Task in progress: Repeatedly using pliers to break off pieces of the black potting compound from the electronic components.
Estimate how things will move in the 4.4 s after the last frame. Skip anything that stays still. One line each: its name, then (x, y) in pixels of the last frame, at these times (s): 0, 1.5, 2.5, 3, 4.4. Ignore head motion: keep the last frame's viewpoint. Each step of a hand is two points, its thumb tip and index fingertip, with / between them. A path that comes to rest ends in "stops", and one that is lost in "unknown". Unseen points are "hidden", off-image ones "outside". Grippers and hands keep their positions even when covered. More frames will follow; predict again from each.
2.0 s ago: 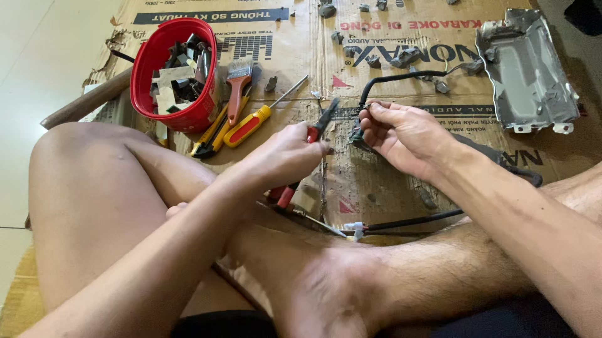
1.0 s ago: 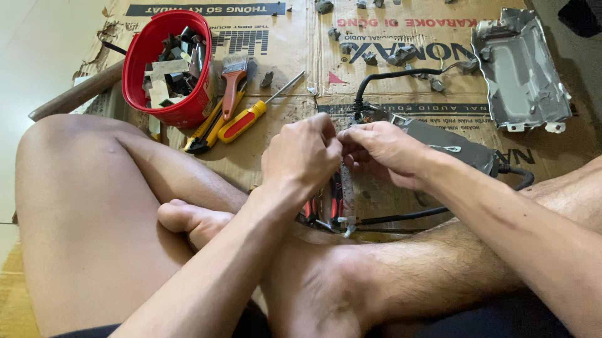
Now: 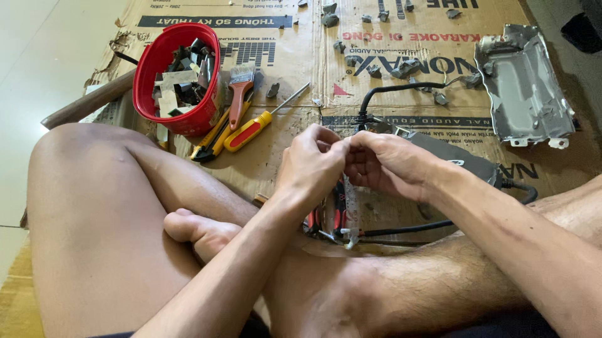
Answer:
red and black pliers: (334, 191) (293, 132) stops
wooden-handled flat screwdriver: (309, 228) (289, 219) (327, 162) (344, 157) (341, 174)
left hand: (346, 142)/(342, 146) (286, 199)/(268, 188) (335, 167)/(317, 179) (342, 166)/(341, 175) (344, 172)/(351, 176)
right hand: (345, 142)/(339, 150) (363, 164)/(386, 124) (363, 168)/(385, 128) stops

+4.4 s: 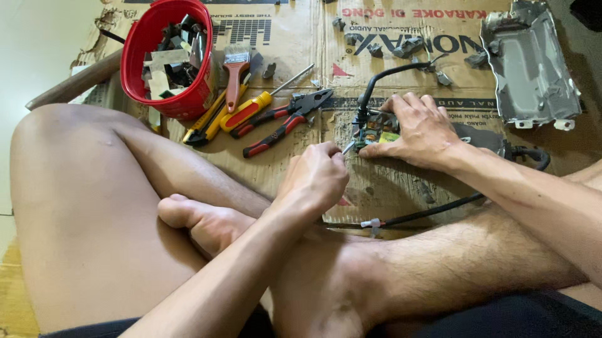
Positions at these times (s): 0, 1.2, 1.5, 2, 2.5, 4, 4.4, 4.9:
wooden-handled flat screwdriver: (339, 158) (333, 150) (345, 149) (337, 141) (334, 138) (343, 147) (349, 146) (339, 134)
left hand: (341, 157)/(349, 161) (327, 159)/(336, 167) (346, 145)/(353, 151) (335, 146)/(341, 154) (334, 139)/(342, 145) (338, 159)/(336, 156) (345, 143)/(359, 151) (338, 133)/(355, 136)
right hand: (357, 153)/(385, 113) (361, 153)/(383, 111) (359, 152)/(385, 111) (358, 152)/(385, 111) (358, 151)/(383, 112) (372, 162)/(394, 118) (374, 162)/(395, 120) (367, 164)/(390, 118)

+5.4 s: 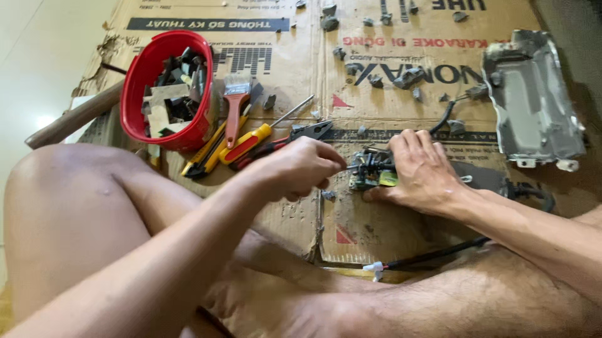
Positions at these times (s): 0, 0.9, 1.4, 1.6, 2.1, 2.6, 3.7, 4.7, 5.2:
wooden-handled flat screwdriver: (339, 169) (340, 160) (333, 166) (330, 168) (324, 172) (341, 191) (337, 189) (318, 167) (338, 193)
left hand: (340, 165)/(345, 164) (338, 159)/(343, 155) (339, 179)/(349, 185) (355, 180)/(353, 180) (318, 169)/(321, 165) (332, 199)/(344, 199) (333, 185)/(339, 181) (318, 169)/(324, 169) (340, 194)/(343, 190)
right hand: (368, 192)/(391, 149) (363, 195)/(393, 150) (359, 197)/(394, 150) (380, 185)/(391, 151) (363, 198)/(393, 153) (362, 203)/(388, 160) (376, 197)/(386, 158) (369, 196)/(392, 161) (358, 200)/(391, 160)

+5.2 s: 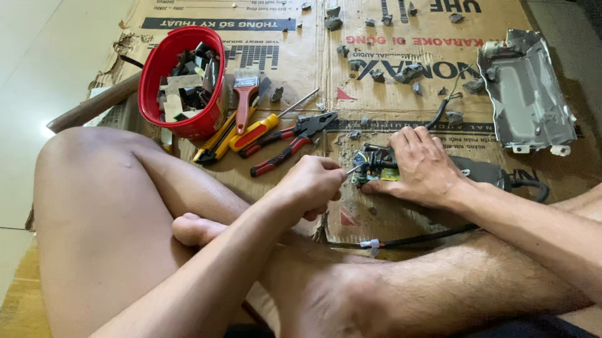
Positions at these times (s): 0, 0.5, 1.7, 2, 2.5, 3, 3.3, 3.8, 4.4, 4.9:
potted circuit board with black cables: (431, 172) (432, 173) (426, 178) (426, 182) (432, 175) (436, 179) (437, 179) (435, 180) (433, 186) (432, 185)
wooden-handled flat screwdriver: (343, 175) (329, 149) (331, 158) (328, 162) (277, 175) stops
left hand: (345, 177)/(347, 175) (328, 145)/(335, 157) (352, 180)/(349, 181) (338, 184)/(332, 182) (340, 201)/(324, 187) (349, 165)/(351, 161) (372, 159)/(357, 145) (337, 154)/(310, 140) (367, 175)/(355, 164) (353, 152)/(357, 156)
right hand: (362, 186)/(393, 150) (379, 182)/(392, 149) (349, 166)/(349, 146) (356, 151)/(373, 111) (359, 162)/(361, 141) (360, 147)/(359, 134) (372, 182)/(388, 145) (381, 183)/(391, 148) (373, 193)/(385, 152) (380, 194)/(389, 153)

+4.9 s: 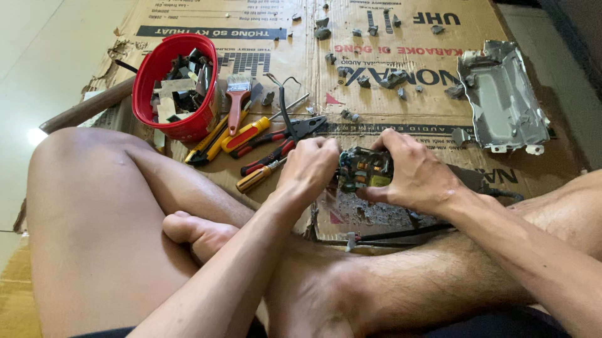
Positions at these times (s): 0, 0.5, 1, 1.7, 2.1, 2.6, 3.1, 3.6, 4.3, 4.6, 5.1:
red and black pliers: (285, 138) (285, 138) (285, 138) (285, 138) (285, 138) (285, 138) (293, 136) (299, 154) (324, 162) (333, 164) (351, 174)
potted circuit board with black cables: (414, 180) (411, 174) (413, 174) (407, 169) (411, 160) (413, 175) (416, 174) (418, 177) (416, 179) (414, 179) (419, 178)
wooden-handled flat screwdriver: (265, 173) (265, 173) (265, 173) (265, 173) (274, 169) (282, 165) (258, 166) (234, 166) stops
left hand: (339, 150)/(344, 154) (334, 160)/(335, 156) (345, 170)/(337, 174) (321, 156)/(313, 158) (283, 162)/(266, 138) (281, 182)/(278, 165) (301, 180)/(274, 142) (290, 152)/(287, 150) (318, 168)/(312, 174) (330, 188)/(324, 190) (344, 183)/(333, 182)
right hand: (365, 190)/(373, 151) (360, 184)/(376, 148) (359, 181)/(374, 148) (362, 167)/(382, 138) (340, 157)/(344, 134) (343, 132)/(344, 125) (344, 131)/(346, 126) (346, 134)/(348, 131) (341, 135)/(342, 129) (337, 135)/(337, 129) (357, 132)/(362, 113)

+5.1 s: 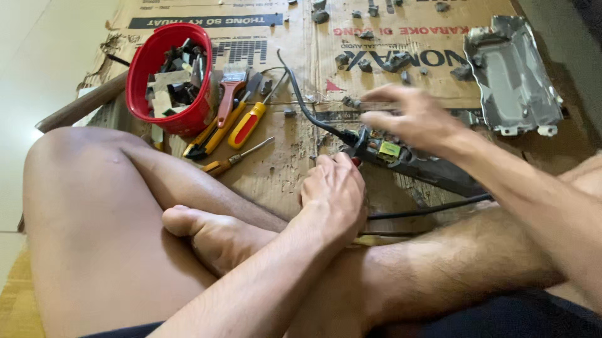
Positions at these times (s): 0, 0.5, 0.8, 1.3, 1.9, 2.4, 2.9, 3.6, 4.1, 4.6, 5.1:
red and black pliers: (351, 163) (349, 162) (344, 160) (350, 157) (343, 161) (342, 158) (344, 134) (331, 152) (339, 155) (347, 148) (346, 150)
potted circuit board with black cables: (423, 164) (421, 157) (420, 166) (420, 165) (419, 165) (419, 164) (433, 153) (419, 164) (426, 159) (424, 153) (424, 153)
left hand: (345, 172)/(334, 172) (351, 173)/(334, 167) (338, 172)/(327, 160) (343, 167)/(334, 158) (355, 185)/(330, 162) (343, 174)/(334, 142) (350, 152)/(340, 124) (327, 156)/(315, 158) (334, 159)/(322, 164) (353, 150)/(340, 164) (363, 160)/(336, 166)
right hand: (357, 119)/(361, 99) (385, 171)/(396, 124) (346, 134)/(350, 127) (355, 123)/(359, 125) (361, 110)/(360, 111) (351, 115)/(354, 109) (350, 103)/(360, 94) (344, 119)/(350, 116) (340, 124)/(342, 117) (371, 153)/(332, 176) (332, 175)/(313, 182)

